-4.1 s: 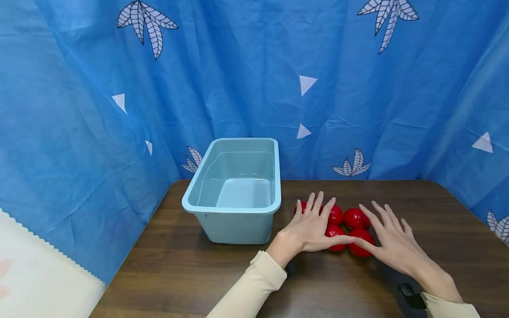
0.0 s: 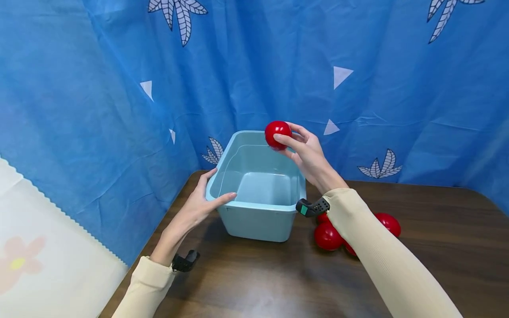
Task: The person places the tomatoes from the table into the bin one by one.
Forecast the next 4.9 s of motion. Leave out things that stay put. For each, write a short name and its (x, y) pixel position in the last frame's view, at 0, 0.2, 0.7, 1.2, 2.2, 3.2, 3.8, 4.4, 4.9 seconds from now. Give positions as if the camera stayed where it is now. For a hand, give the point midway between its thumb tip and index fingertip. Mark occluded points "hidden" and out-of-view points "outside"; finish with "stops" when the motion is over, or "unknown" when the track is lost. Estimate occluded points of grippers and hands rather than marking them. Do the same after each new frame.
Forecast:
red tomato: (278, 135) (279, 130) (278, 135) (278, 198) stops
red tomato: (350, 249) (350, 249) (350, 249) (350, 249) (350, 249) (361, 247) (365, 243) (357, 203) (323, 163)
right hand: (281, 129) (281, 124) (280, 128) (277, 133) (356, 194) (358, 242) (362, 237) (355, 198) (319, 156)

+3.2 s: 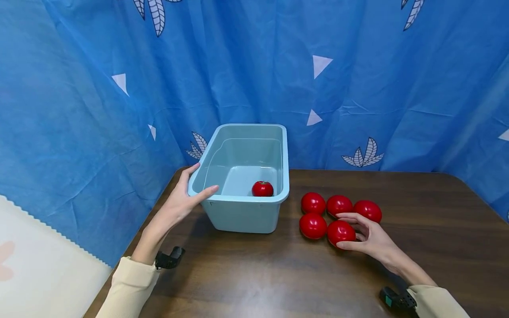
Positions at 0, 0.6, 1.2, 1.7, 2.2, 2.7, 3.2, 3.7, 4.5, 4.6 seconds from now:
red tomato: (341, 234) (345, 230) (334, 192) (296, 153) (267, 126) (244, 122) (237, 127) (257, 174) stops
right hand: (340, 229) (344, 224) (336, 187) (300, 147) (275, 123) (257, 118) (251, 124) (252, 126) (305, 182) (307, 198)

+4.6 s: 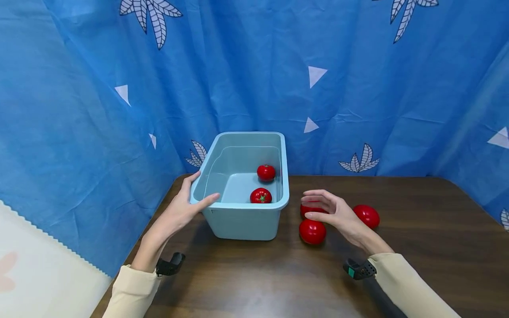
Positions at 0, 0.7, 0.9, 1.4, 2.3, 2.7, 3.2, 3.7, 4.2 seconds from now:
red tomato: (312, 231) (312, 231) (313, 230) (314, 228) (305, 172) (275, 151) (255, 137) (253, 140) (269, 199)
right hand: (308, 203) (309, 230) (309, 229) (312, 225) (305, 167) (275, 145) (254, 131) (253, 135) (260, 135)

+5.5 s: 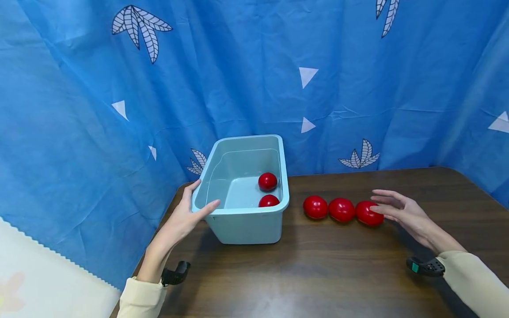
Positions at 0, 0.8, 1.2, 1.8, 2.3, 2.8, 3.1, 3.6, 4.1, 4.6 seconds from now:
red tomato: (369, 213) (370, 210) (360, 190) (304, 148) (266, 136) (251, 139) (251, 144) (257, 192) stops
right hand: (376, 200) (369, 205) (362, 183) (305, 140) (266, 128) (250, 132) (249, 137) (249, 137) (287, 142) (339, 184)

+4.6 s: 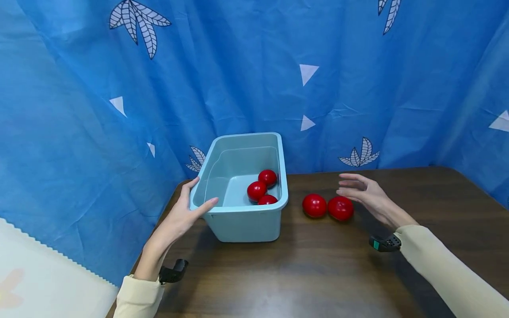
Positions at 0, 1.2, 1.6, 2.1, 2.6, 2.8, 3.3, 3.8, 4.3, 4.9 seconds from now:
red tomato: (340, 208) (341, 207) (338, 194) (304, 152) (256, 139) (247, 136) (241, 173) (241, 173) hidden hidden
right hand: (341, 183) (341, 202) (339, 189) (305, 146) (257, 133) (247, 131) (244, 136) (259, 136) (308, 162) (310, 194)

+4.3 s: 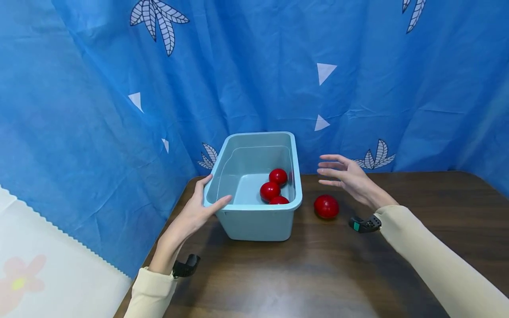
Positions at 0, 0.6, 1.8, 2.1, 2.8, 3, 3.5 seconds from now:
red tomato: (326, 207) (326, 205) (328, 188) (317, 168) (268, 150) (263, 153) (254, 157)
right hand: (322, 163) (322, 196) (326, 182) (316, 159) (265, 145) (258, 147) (248, 151)

